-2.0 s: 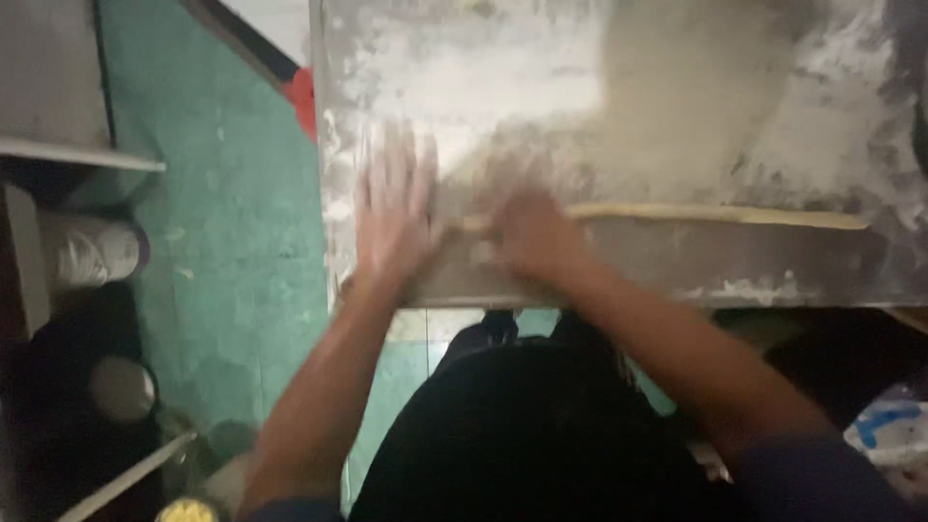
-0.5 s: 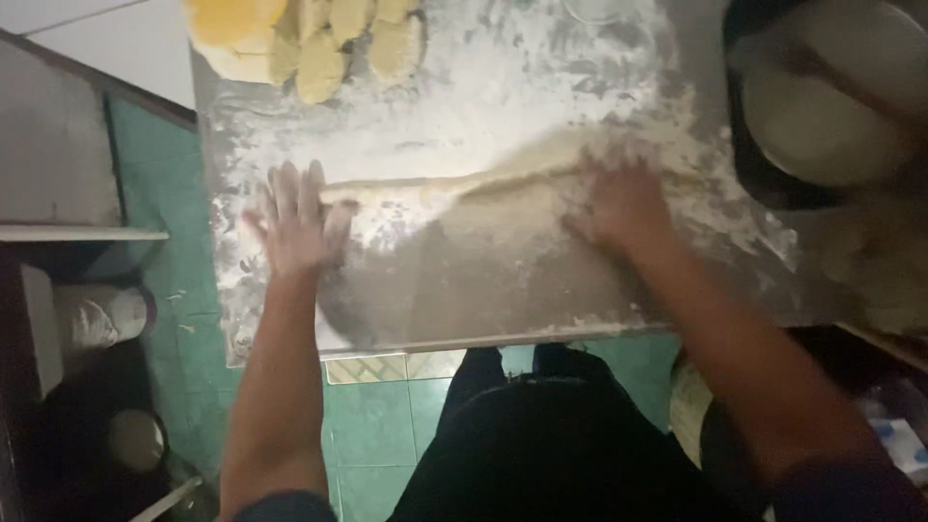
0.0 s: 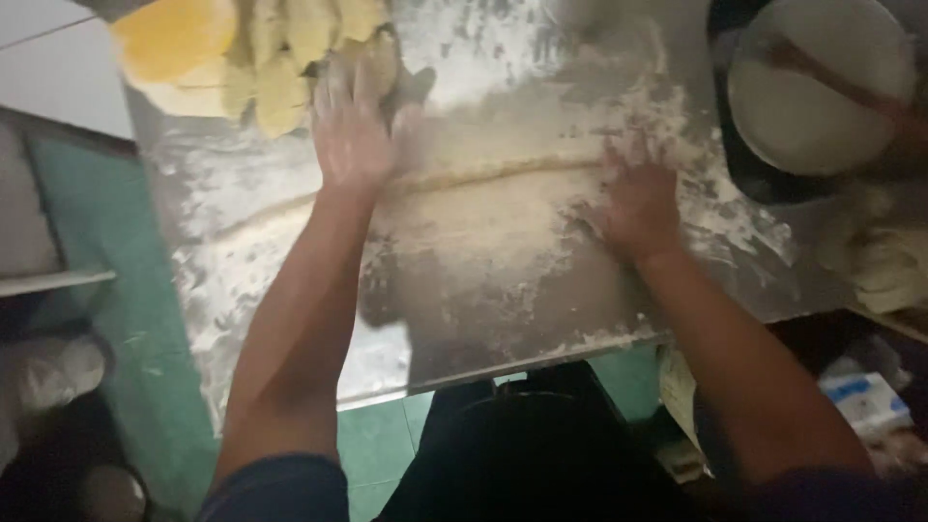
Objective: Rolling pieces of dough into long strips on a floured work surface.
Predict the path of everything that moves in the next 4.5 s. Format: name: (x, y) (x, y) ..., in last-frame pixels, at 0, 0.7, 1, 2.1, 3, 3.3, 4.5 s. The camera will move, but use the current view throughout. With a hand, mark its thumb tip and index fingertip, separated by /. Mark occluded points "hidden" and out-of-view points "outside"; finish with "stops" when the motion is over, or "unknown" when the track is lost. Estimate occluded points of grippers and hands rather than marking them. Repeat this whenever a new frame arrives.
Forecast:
pale yellow dough piece: (371, 65) (430, 296) (447, 280) (429, 336) (449, 313) (455, 333) (440, 259)
left hand: (416, 106)/(357, 55) (437, 310)/(423, 268) (483, 314)/(442, 253) (479, 296)/(466, 248) (470, 326)/(447, 254) (466, 347)/(442, 282) (392, 255)/(348, 197)
right hand: (577, 208)/(609, 139) (646, 143)/(655, 147) (659, 134)/(668, 137) (393, 295)/(399, 243) (438, 331)/(442, 283) (460, 366)/(469, 331) (475, 284)/(489, 241)

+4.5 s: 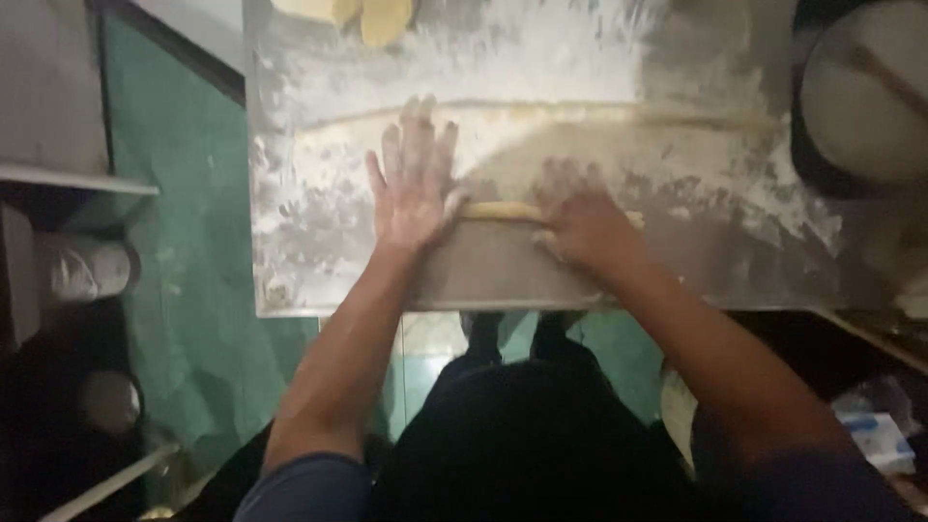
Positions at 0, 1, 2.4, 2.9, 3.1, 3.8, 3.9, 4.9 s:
pale yellow dough piece: (510, 212) (512, 230) (522, 219) (518, 215) (518, 223) (547, 253) (547, 235) (519, 240)
left hand: (471, 195)/(442, 132) (571, 235)/(524, 148) (641, 253)/(626, 187) (645, 254)/(634, 183) (646, 285)/(636, 226) (430, 248)/(411, 201) (423, 222)/(403, 184) (402, 293)/(393, 236)
right hand: (537, 244)/(554, 207) (546, 251)/(567, 192) (606, 280)/(610, 241) (629, 237)/(661, 221) (641, 275)/(642, 247) (442, 303)/(456, 261) (445, 275)/(472, 244) (417, 297)/(418, 226)

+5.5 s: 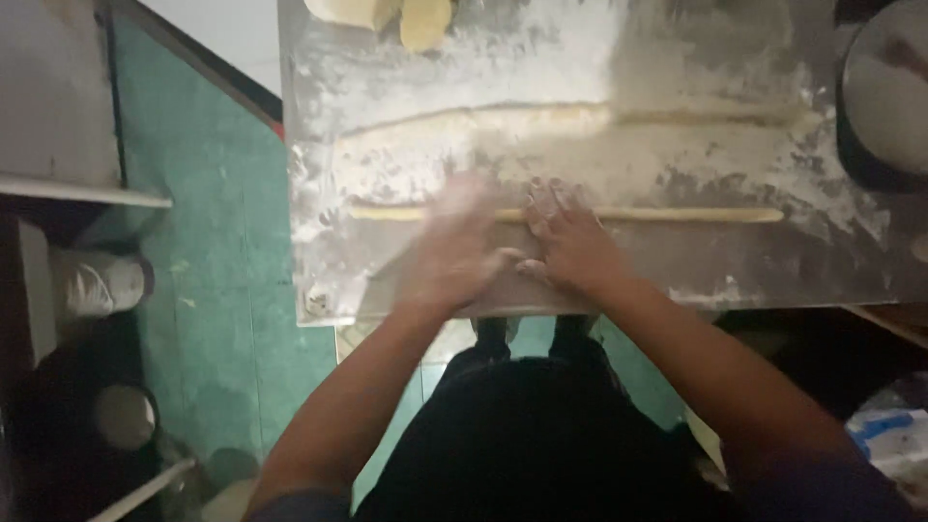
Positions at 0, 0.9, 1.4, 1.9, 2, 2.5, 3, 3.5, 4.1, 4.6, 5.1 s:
pale yellow dough piece: (566, 215) (571, 210) (566, 214) (570, 203) (573, 213) (559, 219) (584, 188) (567, 118) stops
pale yellow dough piece: (423, 22) (423, 22) (423, 22) (423, 22) (423, 22) (423, 22) (423, 22) (423, 22) (423, 22) outside (522, 211)
left hand: (511, 247)/(475, 180) (566, 254)/(545, 182) (580, 235)/(555, 179) (593, 234)/(574, 168) (613, 267)/(598, 202) (686, 268)/(676, 213) (532, 254)/(492, 200) (474, 190)/(446, 121) (468, 137)/(432, 69) outside (542, 245)/(505, 184)
right hand: (515, 266)/(525, 204) (553, 257)/(560, 225) (563, 263)/(572, 210) (660, 268)/(683, 254) (666, 284)/(683, 239) (661, 298)/(667, 239) (631, 275)/(641, 211) (603, 212)/(625, 141) (617, 194)/(639, 166) (624, 188)/(647, 151) (648, 173)/(660, 159)

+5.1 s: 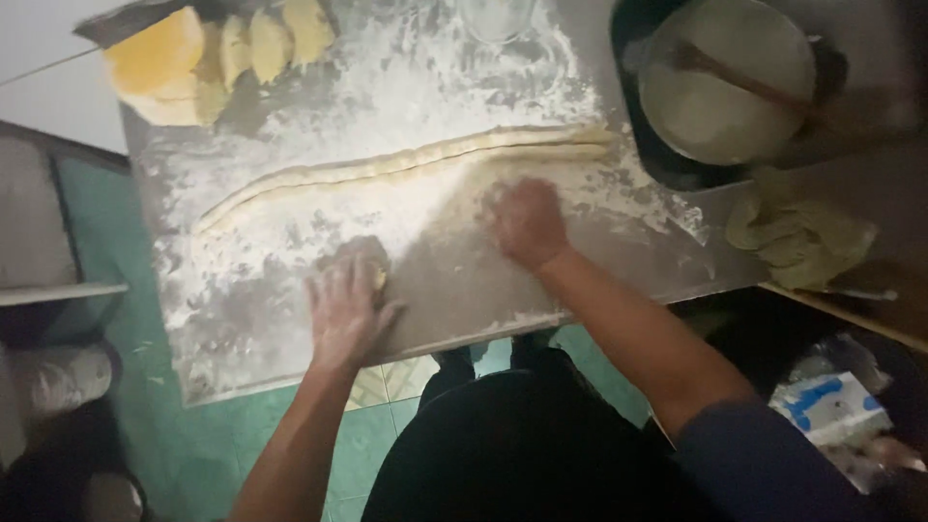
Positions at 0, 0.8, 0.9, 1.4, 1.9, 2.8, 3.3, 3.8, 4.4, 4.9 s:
pale yellow dough piece: (362, 278) (398, 291) (387, 303) (383, 285) (387, 278) (396, 271) (410, 275) (411, 293) stops
left hand: (403, 301)/(355, 252) (442, 259)/(434, 222) (442, 248)/(433, 212) (445, 297)/(432, 240) (421, 269)/(403, 210) (389, 264)/(345, 201) (380, 302)/(352, 250) outside (479, 31)/(471, 24) (245, 248)/(243, 247)
right hand: (490, 215)/(502, 200) (370, 305)/(368, 248) (365, 367)/(367, 304) (383, 295)/(395, 256) (404, 285)/(408, 248) (430, 288)/(449, 252) (465, 284)/(454, 250) (467, 288)/(465, 269) (464, 291)/(459, 270) (491, 281)/(494, 230)

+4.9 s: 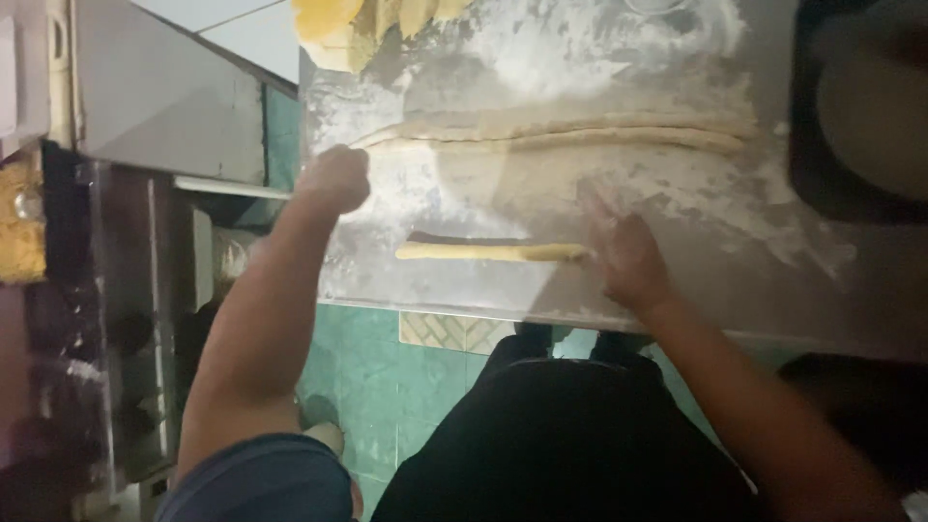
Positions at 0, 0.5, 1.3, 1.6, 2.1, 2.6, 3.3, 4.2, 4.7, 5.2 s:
pale yellow dough piece: (490, 252) (490, 252) (490, 252) (490, 252) (490, 252) (490, 252) (458, 245) (460, 247) (457, 257) (455, 241)
left hand: (354, 182)/(354, 181) (615, 179)/(631, 166) (376, 194)/(373, 189) (468, 221)/(460, 212) (684, 239)/(694, 218) (368, 216)/(353, 209) (458, 222)/(448, 158) (440, 238)/(421, 186) (431, 281)/(434, 243) (404, 219)/(382, 179)
right hand: (573, 261)/(590, 207) (725, 190)/(698, 190) (597, 221)/(611, 215) (623, 248)/(630, 249) (723, 252)/(747, 218) (677, 234)/(703, 217) (475, 252)/(500, 195) (407, 282)/(422, 226) (425, 322)/(424, 260) (413, 280)/(447, 252)

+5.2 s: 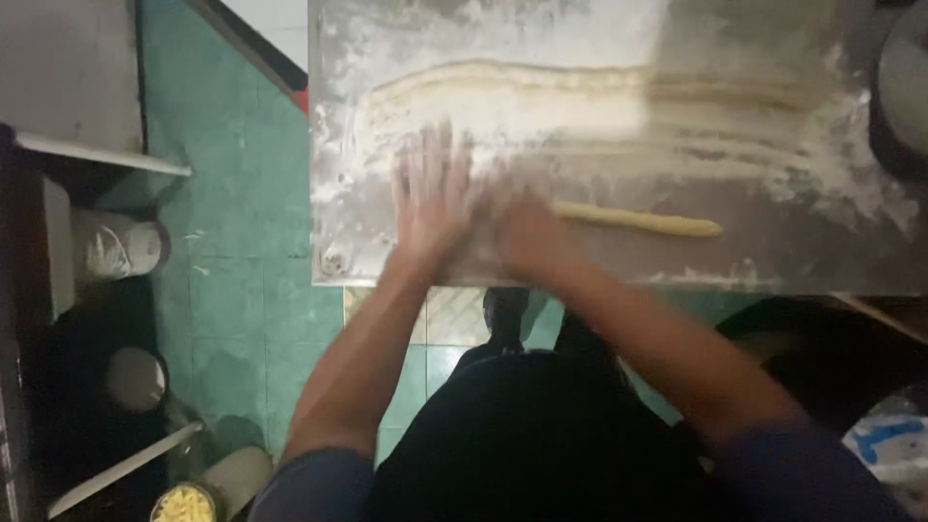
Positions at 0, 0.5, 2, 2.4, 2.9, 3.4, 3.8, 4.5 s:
pale yellow dough piece: (566, 212) (570, 233) (639, 229) (627, 219) (608, 224) (584, 230) (573, 240) (571, 226)
left hand: (479, 189)/(458, 142) (477, 213)/(456, 149) (499, 201)/(482, 167) (537, 203)/(513, 154) (512, 228)/(498, 171) (478, 251)/(467, 204) (466, 246)/(456, 208) (446, 255)/(439, 194)
right hand: (475, 259)/(500, 230) (483, 274)/(498, 220) (654, 237)/(657, 222) (532, 254)/(540, 218) (532, 275)/(542, 209) (534, 277)/(543, 207) (466, 263)/(472, 204) (478, 295)/(476, 227)

